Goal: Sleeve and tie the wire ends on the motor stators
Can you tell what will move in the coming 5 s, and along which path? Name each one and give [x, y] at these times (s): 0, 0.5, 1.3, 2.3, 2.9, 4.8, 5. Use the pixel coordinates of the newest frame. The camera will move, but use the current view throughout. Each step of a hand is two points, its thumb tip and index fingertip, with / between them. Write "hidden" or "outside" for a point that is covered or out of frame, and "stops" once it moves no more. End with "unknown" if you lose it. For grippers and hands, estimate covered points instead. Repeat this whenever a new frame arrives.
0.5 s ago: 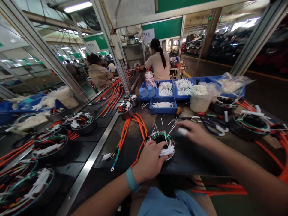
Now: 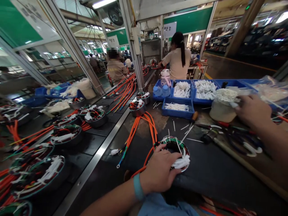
motor stator with orange cables: [175, 154] [175, 154] [177, 154] [174, 152] [172, 148] [174, 150] [173, 148]
wooden-handled mallet: [241, 163] [241, 163] [241, 163] [241, 163] [241, 163] outside [224, 178]
white zip tie: hidden [241, 100] [193, 197] [180, 165] [177, 159] [178, 146] [177, 145]
left hand: [180, 173]/[184, 158] [179, 171]/[182, 153] [176, 168]/[181, 149] [176, 167]/[184, 164] [179, 170]/[176, 163] [180, 170]/[177, 161] [180, 167]/[177, 162]
right hand: [235, 104]/[237, 99] [244, 99]/[242, 96] outside [184, 171]/[182, 171] [179, 162]/[177, 157] [218, 192]/[214, 180] [211, 179]/[211, 176]

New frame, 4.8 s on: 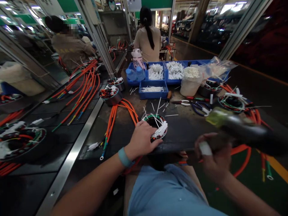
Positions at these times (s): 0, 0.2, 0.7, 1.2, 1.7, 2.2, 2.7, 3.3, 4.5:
wooden-handled mallet: [227, 137] [191, 134] [192, 125] [192, 116] stops
white zip tie: hidden hidden hidden hidden hidden hidden hidden [183, 99] [162, 144]
left hand: [161, 141]/[158, 135] [160, 139]/[158, 136] [158, 137]/[156, 124] [147, 143]/[143, 128] [148, 147]/[151, 132] [158, 144]/[156, 138] [157, 139]/[160, 134] [158, 140]/[160, 133] [158, 143]/[151, 121]
right hand: [188, 146]/[185, 139] [184, 139]/[183, 137] [191, 128]/[186, 122] [203, 109]/[200, 105] [139, 160]/[135, 153] [176, 148]/[179, 153] [201, 91]/[199, 87] [196, 100]/[189, 104] [167, 149]/[164, 146]

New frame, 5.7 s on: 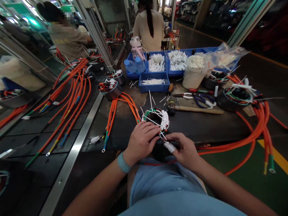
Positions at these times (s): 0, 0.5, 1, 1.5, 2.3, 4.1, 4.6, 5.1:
motor stator with orange cables: [156, 121] [156, 121] [156, 121] [155, 122] [156, 122] [148, 123] stops
blue-handled scissors: [202, 100] [202, 100] [202, 100] [202, 100] [202, 100] [205, 96] [175, 122] [175, 117]
white zip tie: [162, 137] [163, 136] [162, 137] [160, 131] [153, 123] [144, 120] hidden hidden
left hand: [158, 137]/[162, 130] [159, 136]/[162, 129] [159, 136]/[163, 129] [158, 136]/[163, 130] [157, 136]/[159, 130] [146, 139]/[147, 130] [151, 120]/[152, 120] [150, 118]/[150, 118]
right hand: [169, 145]/[166, 140] [169, 144]/[167, 139] [169, 145]/[167, 139] [163, 134]/[165, 134] [170, 89]/[170, 98] [207, 97]/[204, 90] [180, 120]/[171, 119] [181, 114]/[174, 114]

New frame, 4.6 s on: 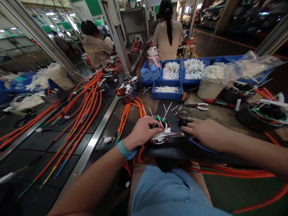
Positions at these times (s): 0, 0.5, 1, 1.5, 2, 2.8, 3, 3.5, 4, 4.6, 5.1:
blue-handled scissors: [187, 134] [186, 129] [180, 123] [173, 119] [172, 118] [177, 129] [179, 132] [177, 129] [175, 131] [210, 112] [219, 114]
bunch of white zip tie offcuts: hidden hidden [164, 107] [150, 107] [139, 107] [147, 131] [150, 126] [144, 126] [140, 125] [144, 98] [163, 87]
left hand: [162, 129]/[163, 129] [161, 127]/[161, 126] [165, 114]/[168, 105] [150, 112]/[153, 105] [142, 109]/[143, 104] [151, 137]/[154, 134] [156, 129]/[153, 129] [150, 127]/[148, 129] [145, 125]/[144, 127] [144, 94]/[145, 96] [161, 82]/[165, 89]
right hand: [193, 133]/[182, 131] [194, 127]/[186, 125] [187, 124]/[182, 122] [180, 118]/[175, 116] [176, 117]/[171, 114] unknown

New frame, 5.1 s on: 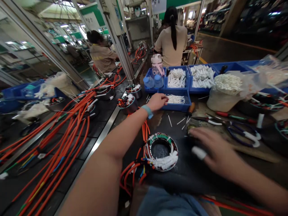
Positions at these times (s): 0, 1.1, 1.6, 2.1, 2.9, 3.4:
motor stator with orange cables: [162, 152] [157, 149] [162, 162] [177, 174] [191, 154] [196, 156]
left hand: [166, 95]/[171, 101] outside/[156, 189] outside outside [191, 128]/[188, 122] [194, 165]/[193, 145]
right hand: [198, 149]/[191, 131] [150, 192]/[152, 187] outside unknown

